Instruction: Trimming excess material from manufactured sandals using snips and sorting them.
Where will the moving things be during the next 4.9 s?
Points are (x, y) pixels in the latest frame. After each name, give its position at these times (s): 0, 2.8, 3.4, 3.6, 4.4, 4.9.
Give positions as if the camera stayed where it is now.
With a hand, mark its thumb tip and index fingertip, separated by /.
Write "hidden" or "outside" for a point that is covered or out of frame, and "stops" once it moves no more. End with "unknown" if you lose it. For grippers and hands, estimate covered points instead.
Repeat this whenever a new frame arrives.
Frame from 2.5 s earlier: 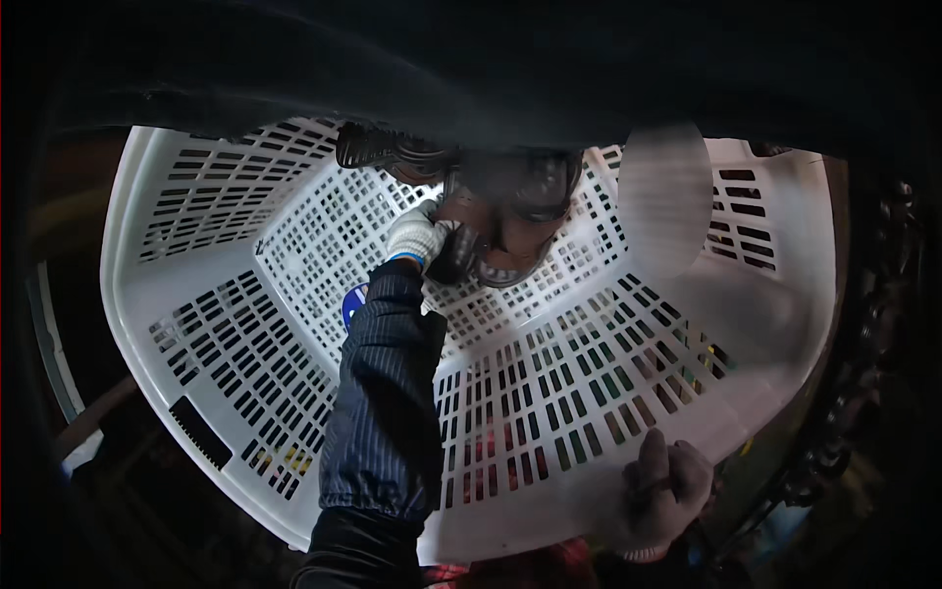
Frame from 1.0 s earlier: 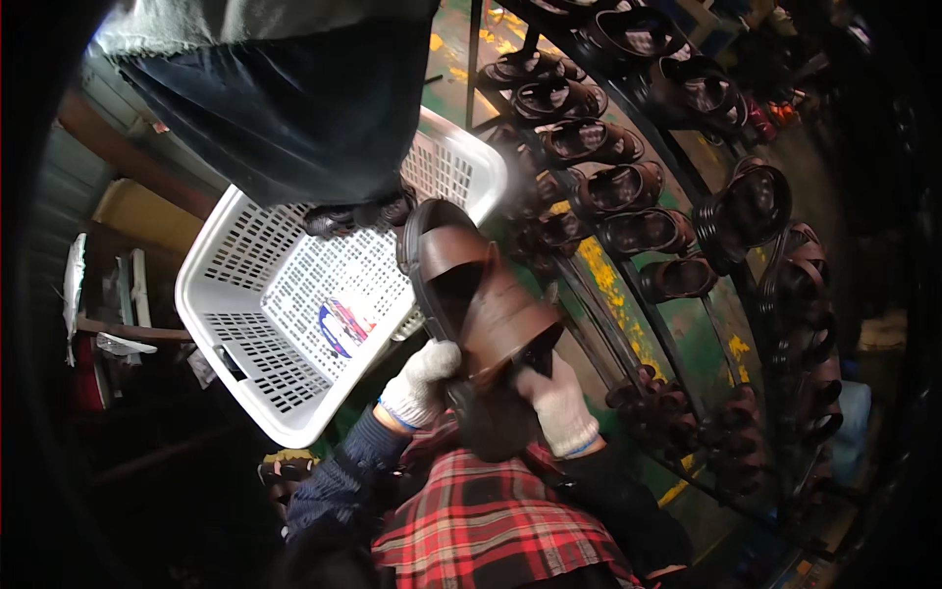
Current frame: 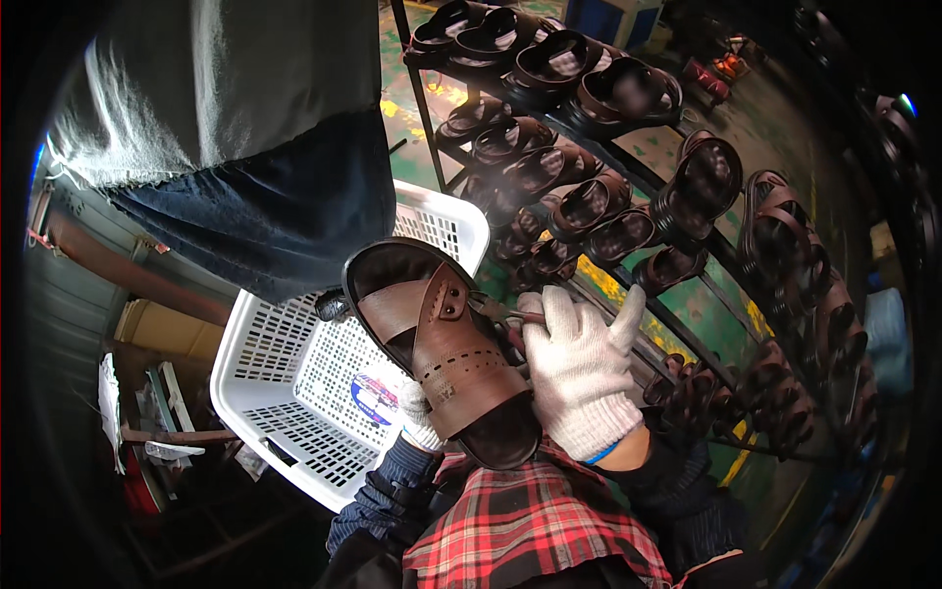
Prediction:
red-handled metal snips: (515, 318) (487, 281) (497, 268) (491, 275) (492, 280) (497, 271)
brown perforated sandal: (442, 353) (445, 268) (464, 262) (459, 268) (454, 269) (450, 259)
brown sandal with heel strap: hidden (410, 269) (410, 269) (410, 269) (410, 269) (402, 296)
brown strapped sandal: hidden (367, 303) (360, 350) (342, 431) hidden hidden
left hand: (454, 384)/(467, 367) (344, 325)/(335, 311) (373, 348)/(378, 331) (351, 462)/(348, 452) (370, 412)/(369, 410) (401, 345)/(399, 318)
right hand: (545, 348)/(538, 308) (472, 291)/(471, 265) (477, 287)/(487, 262) stops

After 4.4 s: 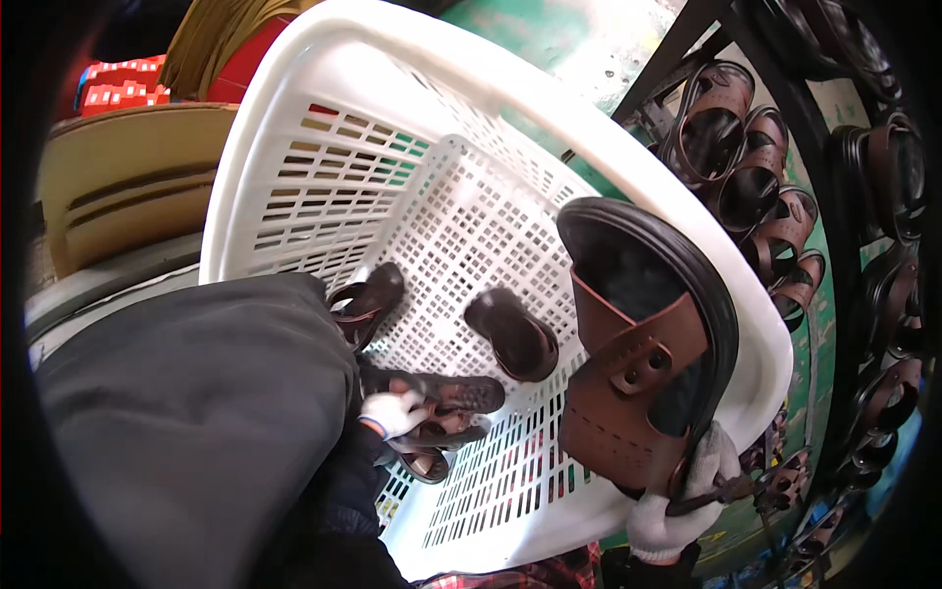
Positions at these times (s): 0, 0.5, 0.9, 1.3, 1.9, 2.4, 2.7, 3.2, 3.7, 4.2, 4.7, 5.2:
red-handled metal snips: (715, 495) (735, 494) (756, 441) (523, 544) (411, 548) outside outside outside outside outside outside hidden
brown perforated sandal: (648, 353) (649, 307) (636, 266) (468, 461) (410, 484) (425, 425) stops
brown sandal with heel strap: (511, 333) (506, 342) (437, 465) outside outside outside outside outside outside outside outside (654, 549)
left hand: (421, 417)/(419, 401) (483, 357)/(489, 311) (426, 420)/(427, 417) outside outside outside outside outside outside outside outside (627, 531)/(631, 518)
right hand: (675, 463)/(710, 424) (681, 466)/(718, 429) (683, 462)/(729, 419) (514, 566)/(511, 539) (419, 560)/(404, 540) outside outside outside outside outside outside (625, 547)/(632, 526)

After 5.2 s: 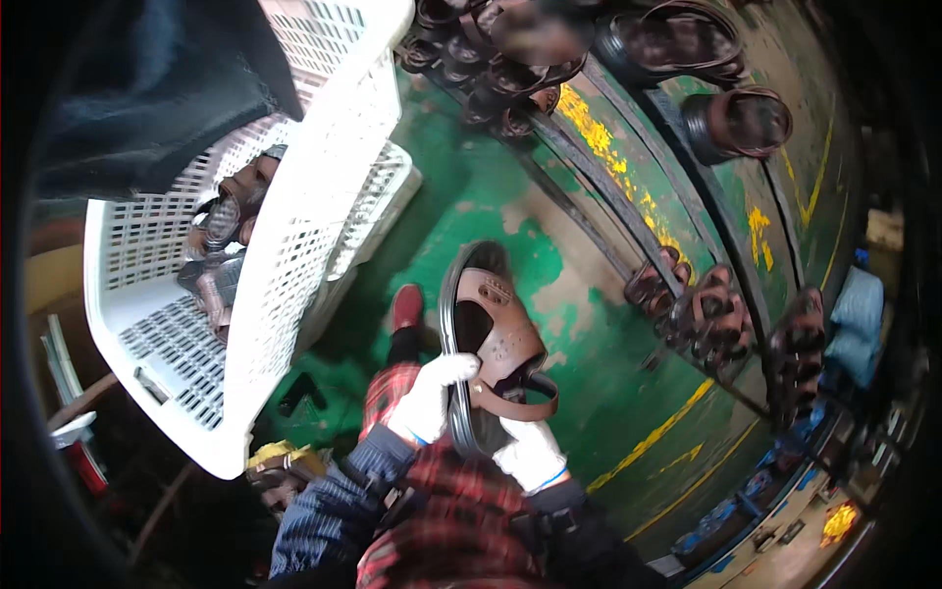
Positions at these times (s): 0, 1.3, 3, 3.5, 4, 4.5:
red-handled metal snips: hidden (310, 152) hidden (154, 468) (166, 422) hidden
brown sandal with heel strap: (493, 346) hidden (599, 218) stops
brown cross-strap sandal: hidden (227, 303) (234, 458) (189, 395) (221, 337) (176, 355)
left hand: (466, 357)/(473, 346) (236, 338)/(232, 345) (248, 585)/(191, 384) (207, 437)/(229, 334) (195, 416)/(206, 361) (159, 418)/(199, 321)
right hand: (497, 406)/(498, 376) (292, 183)/(309, 156) (350, 557)/(324, 478) (308, 568)/(169, 503) (294, 555)/(284, 530) unknown

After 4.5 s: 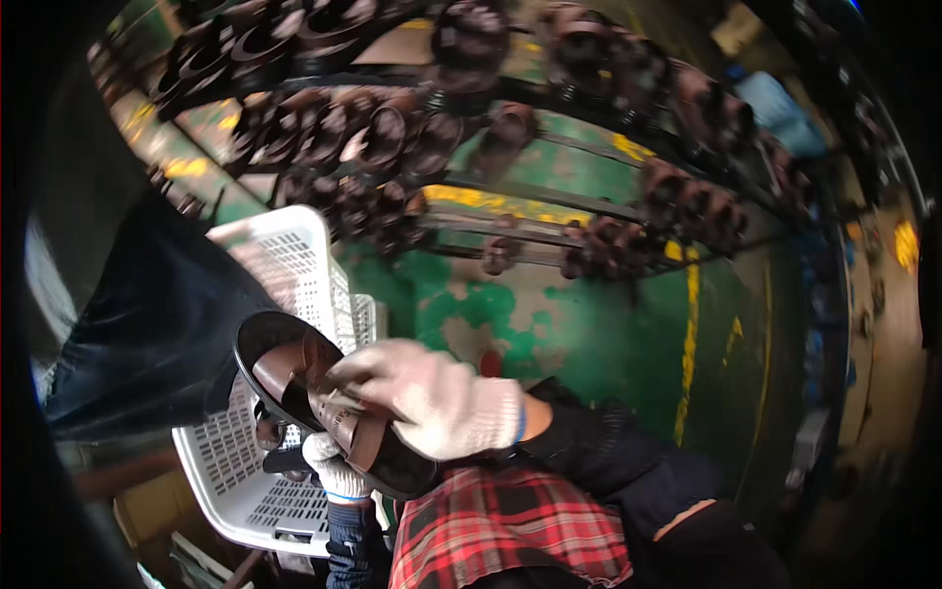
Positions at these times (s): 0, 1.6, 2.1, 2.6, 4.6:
brown cross-strap sandal: (327, 405) (612, 179) (614, 194) (639, 176) (628, 183)
left hand: (328, 441)/(331, 388) (494, 167)/(462, 154) (508, 165)/(506, 125) (536, 165)/(533, 153) (325, 403)/(326, 364)
right hand: (378, 412)/(351, 394) (631, 200)/(631, 190) (621, 203)/(625, 199) (656, 200)/(652, 204) (384, 372)/(375, 354)

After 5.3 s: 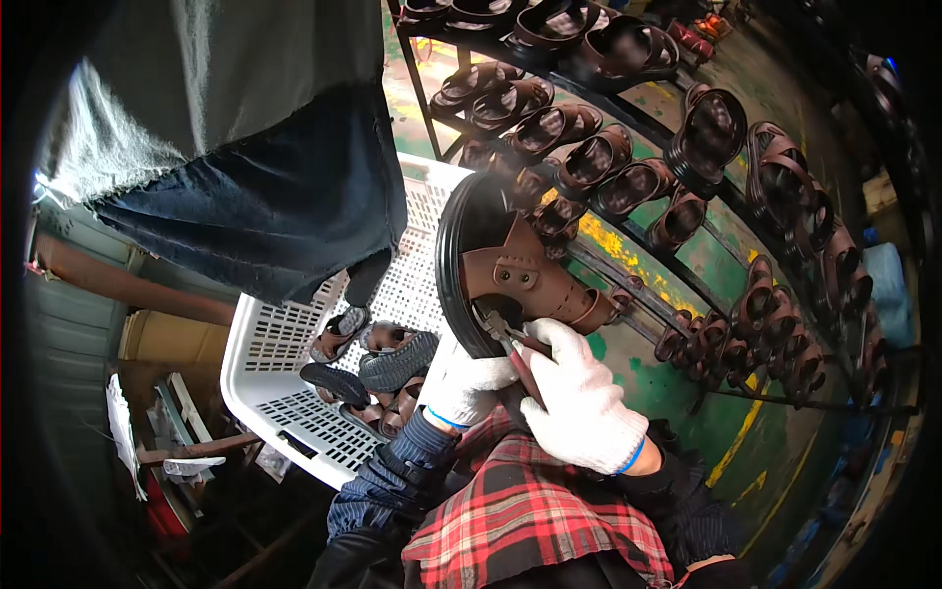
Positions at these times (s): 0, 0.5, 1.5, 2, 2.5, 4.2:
red-handled metal snips: (514, 346) (523, 348) hidden hidden (819, 478) (832, 461)
brown riveted sandal: (518, 280) (532, 280) (561, 219) (677, 286) (847, 369) (879, 337)
left hand: (509, 369)/(501, 326) (519, 371)/(518, 336) (573, 291)/(568, 280) (660, 366)/(665, 335) (807, 459)/(820, 400) (747, 377)/(749, 333)
right hand: (528, 398)/(522, 352) (538, 398)/(533, 352) (604, 391)/(602, 357) (697, 446)/(703, 408) (805, 476)/(827, 468) (820, 461)/(835, 438)

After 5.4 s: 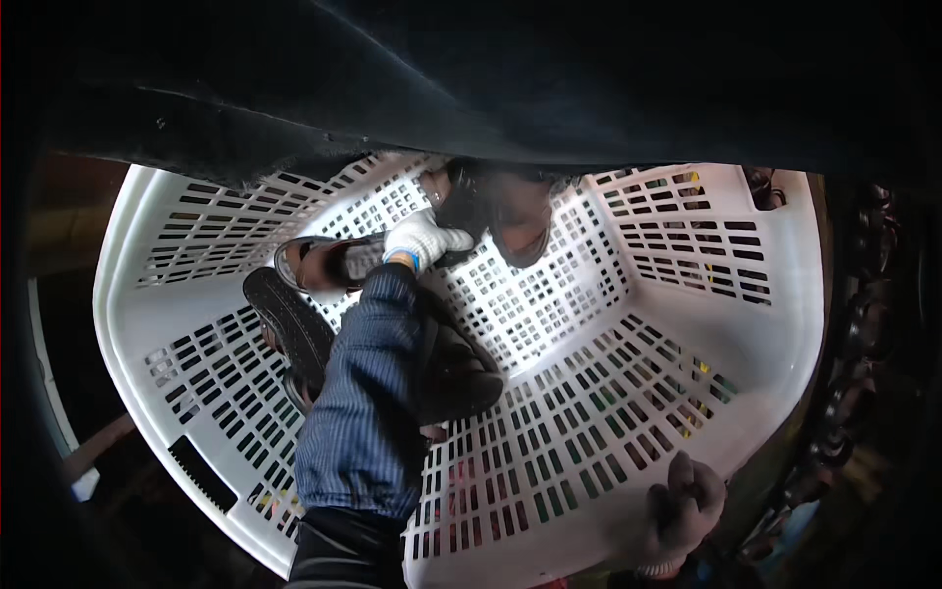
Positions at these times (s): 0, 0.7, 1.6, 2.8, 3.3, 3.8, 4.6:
red-handled metal snips: hidden outside hidden (677, 465) (677, 465) outside hidden
brown sandal with black sole: (497, 211) (557, 559) hidden (524, 355) (580, 338) hidden hidden
brown sandal with ridged sole: hidden (542, 190) (542, 190) (542, 190) (542, 326) outside outside
left hand: (452, 236)/(419, 212) outside unknown
right hand: (660, 485)/(670, 467) outside unknown

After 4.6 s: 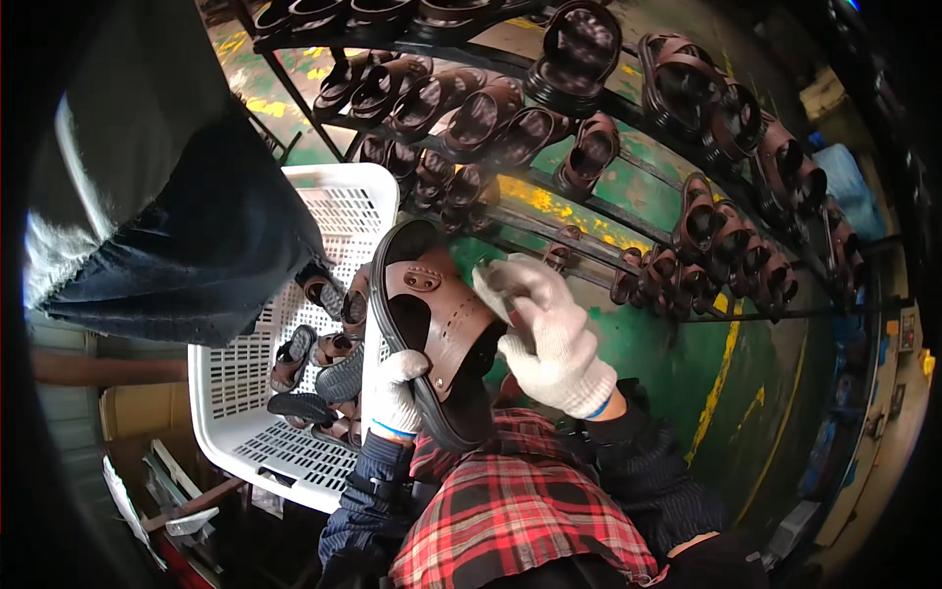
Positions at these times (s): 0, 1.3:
red-handled metal snips: (505, 308) (628, 325)
brown sandal with ridged sole: (437, 331) (580, 314)
left hand: (409, 357)/(407, 352) (546, 322)/(566, 302)
right hand: (505, 336)/(498, 302) (611, 355)/(596, 331)

